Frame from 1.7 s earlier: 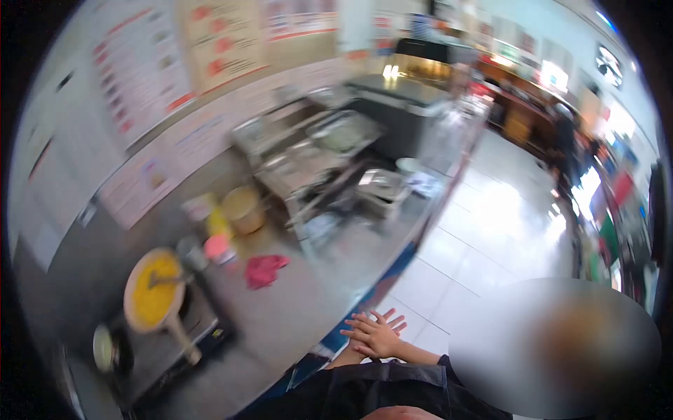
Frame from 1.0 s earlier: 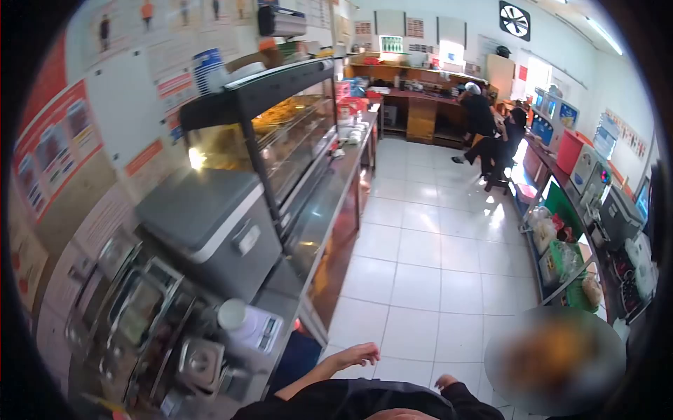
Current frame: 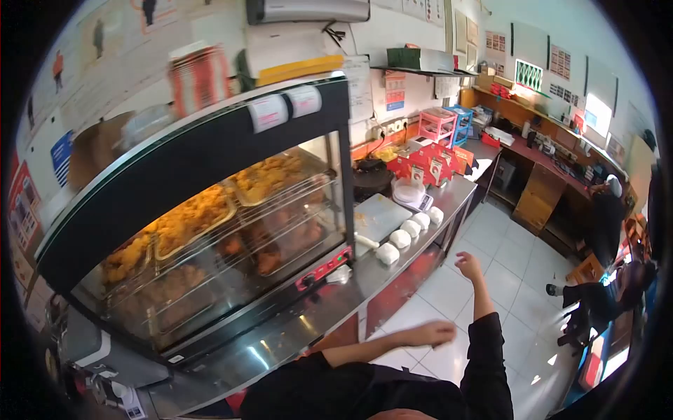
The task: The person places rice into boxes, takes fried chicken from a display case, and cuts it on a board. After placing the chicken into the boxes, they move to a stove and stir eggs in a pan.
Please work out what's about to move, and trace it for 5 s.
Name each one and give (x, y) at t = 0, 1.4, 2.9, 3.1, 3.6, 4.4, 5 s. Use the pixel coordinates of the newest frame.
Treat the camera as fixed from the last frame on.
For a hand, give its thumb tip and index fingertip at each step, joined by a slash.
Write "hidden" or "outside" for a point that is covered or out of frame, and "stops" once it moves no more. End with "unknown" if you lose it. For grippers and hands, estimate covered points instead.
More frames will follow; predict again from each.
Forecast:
wrapped white rice ball: (434, 215) (408, 178) stops
wrapped white rice ball: (421, 220) (422, 225) (434, 171) stops
wrapped white rice ball: (410, 229) (410, 229) (440, 173) (449, 132) hidden hidden (444, 161)
wrapped white rice ball: (400, 239) (400, 239) (400, 239) (400, 239) (407, 222) (465, 136) (457, 172)
wrapped white rice ball: (387, 253) (387, 253) (387, 253) (387, 253) (387, 253) (385, 252) (434, 169)
left hand: (454, 337)/(446, 342) (436, 213)/(424, 203) (453, 160)/(444, 153) (434, 183)/(422, 177) (412, 222)/(401, 227) (390, 256)/(373, 256) (436, 176)/(427, 172)
right hand: (456, 263)/(458, 255) (412, 181)/(401, 178) (454, 153)/(442, 152) (451, 133)/(448, 128) (449, 139)/(446, 138) (464, 138)/(465, 133) (453, 167)/(453, 164)

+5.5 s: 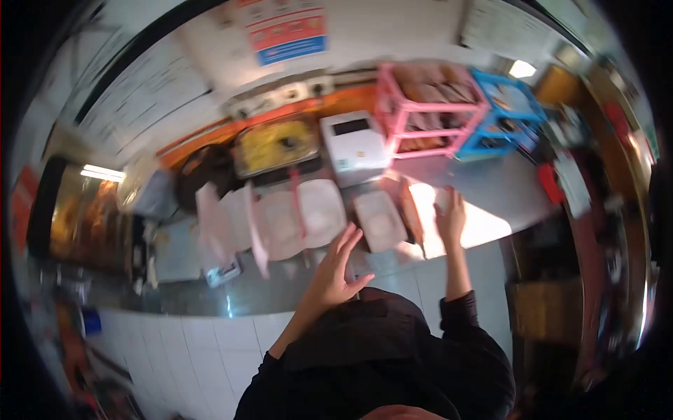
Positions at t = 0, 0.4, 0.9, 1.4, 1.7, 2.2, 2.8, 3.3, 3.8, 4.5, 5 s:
left hand: (370, 277)/(360, 237) (303, 324)/(298, 316) (221, 359)/(223, 358) (132, 327)/(128, 324) (108, 286)/(100, 278) (95, 303)/(90, 302) (100, 318)/(96, 315) (104, 317)/(102, 317) (122, 338)/(122, 333) (77, 314)/(68, 300) (44, 279)/(34, 266)
right hand: (432, 207)/(441, 191) (424, 207)/(428, 197) (158, 285)/(151, 273) (138, 253)/(138, 246) (111, 276)/(110, 274) (108, 298)/(108, 299) (108, 309)/(107, 302) (101, 317)/(94, 298) (102, 308)/(95, 294) (83, 323)/(84, 302) (90, 310)/(86, 294)

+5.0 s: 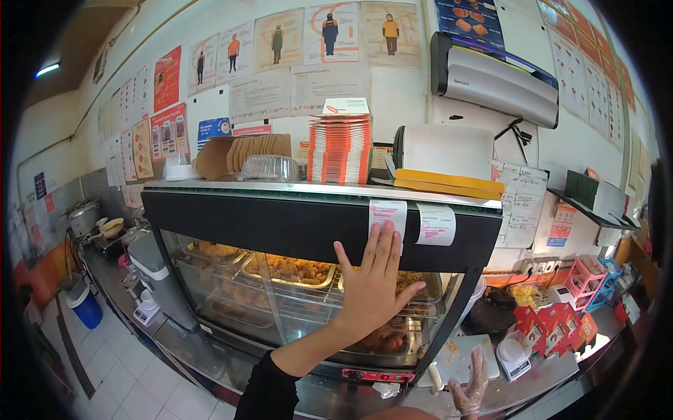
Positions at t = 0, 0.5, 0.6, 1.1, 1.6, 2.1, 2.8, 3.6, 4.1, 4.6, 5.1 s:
sliding glass display case door: (226, 289) (226, 289) (221, 294) (324, 314) stops
knobbly fried chicken pieces: hidden hidden hidden hidden hidden hidden (218, 290) (459, 370) (471, 345) (476, 354) (476, 354)
left hand: (420, 283)/(394, 235) (288, 298)/(285, 288) (235, 287)/(228, 274) (240, 296)/(229, 268) (261, 372)/(267, 365) (215, 373)/(218, 370) (213, 317)/(234, 319) (240, 334)/(259, 339) (245, 348)/(258, 351) (209, 331)/(210, 335) (175, 348)/(176, 351)
right hand: (447, 383)/(478, 352) (451, 362)/(492, 341) (441, 364)/(476, 349) (298, 376)/(319, 367) (209, 297)/(222, 284) (218, 284)/(245, 284) (217, 296)/(227, 288) (450, 371)/(466, 372) (461, 350)/(482, 341) (320, 356)/(335, 353) (223, 285)/(235, 277)

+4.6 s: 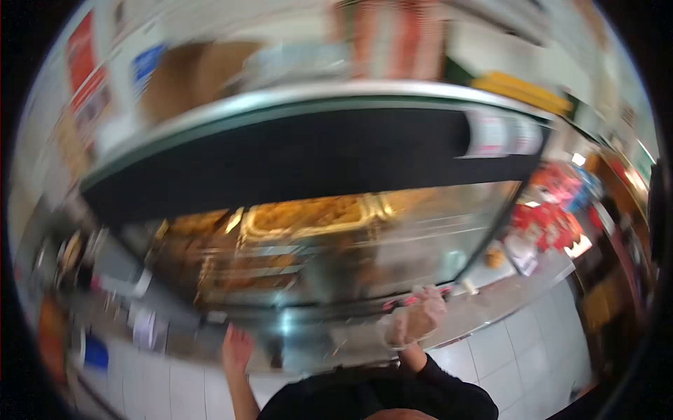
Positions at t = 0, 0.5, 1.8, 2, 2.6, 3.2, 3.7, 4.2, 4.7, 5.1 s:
small fried chicken piece: hidden hidden (401, 327) (486, 299) (472, 260) (477, 258) (479, 260) hidden hidden hidden
left hand: (229, 328)/(232, 331) (199, 364)/(203, 367) (284, 340)/(289, 345) (318, 331)/(328, 340) (355, 334)/(364, 339) (345, 334)/(352, 338) (325, 325)/(331, 328) (278, 340)/(267, 334) (220, 348)/(204, 340) (217, 348)/(202, 340)
right hand: (400, 307)/(420, 299) (223, 263)/(232, 246) (424, 320)/(402, 303) (493, 295)/(493, 284) (469, 266)/(476, 250) (476, 264)/(480, 254) (482, 272)/(494, 256) (454, 269)/(472, 257) (196, 229)/(199, 214) (219, 182)/(228, 175)

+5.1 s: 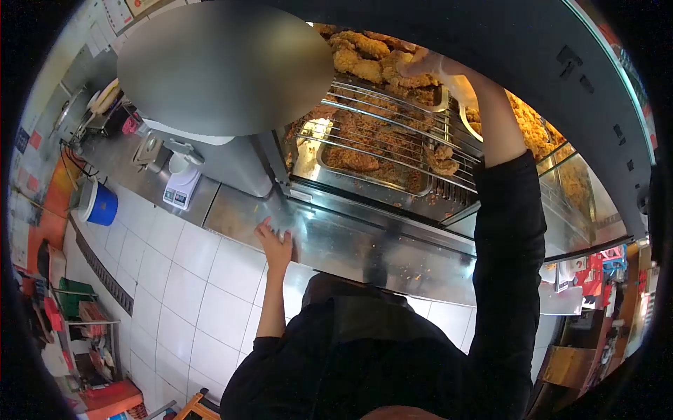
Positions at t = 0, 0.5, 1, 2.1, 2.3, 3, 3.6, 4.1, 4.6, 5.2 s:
knobbly fried chicken pieces: (555, 257) (555, 257) (555, 257) (555, 257) (555, 257) (555, 257) (555, 257) (555, 257) (560, 230) (564, 205)
round golden fried chicken piece: hidden hidden hidden hidden hidden (552, 319) (553, 273) (558, 265) stops
left hand: (287, 234)/(269, 219) (281, 246)/(264, 231) (285, 236)/(269, 220) unknown

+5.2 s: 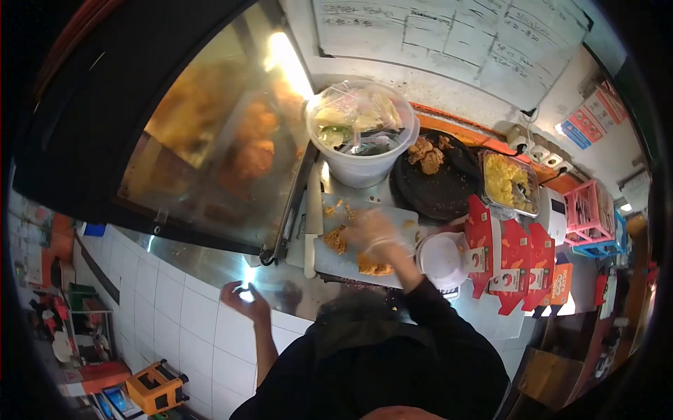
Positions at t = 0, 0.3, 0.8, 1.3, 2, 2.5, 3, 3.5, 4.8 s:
small fried chicken piece: (335, 240) (374, 208) (436, 185) stops
round golden fried chicken piece: (373, 264) (373, 264) (371, 260) (334, 221) (347, 220) stops
white-handled kitchen knife: (312, 226) (312, 226) (312, 226) (312, 226) (312, 226) (375, 295) (390, 281) (384, 279) (404, 282)
left hand: (247, 283)/(234, 283) (283, 271)/(270, 265) (281, 276)/(269, 266) (267, 287)/(255, 279) (269, 285)/(259, 276) (344, 253)/(344, 245) (417, 237)/(422, 230) (413, 231)/(417, 221) (437, 247)/(444, 235)
right hand: (355, 227)/(360, 213) (375, 209)/(373, 204) (377, 267)/(388, 230) (333, 239)/(340, 210) (323, 267)/(326, 238) (372, 307)/(378, 308) (392, 298)/(385, 311) (388, 294)/(382, 309) (403, 306)/(394, 319)

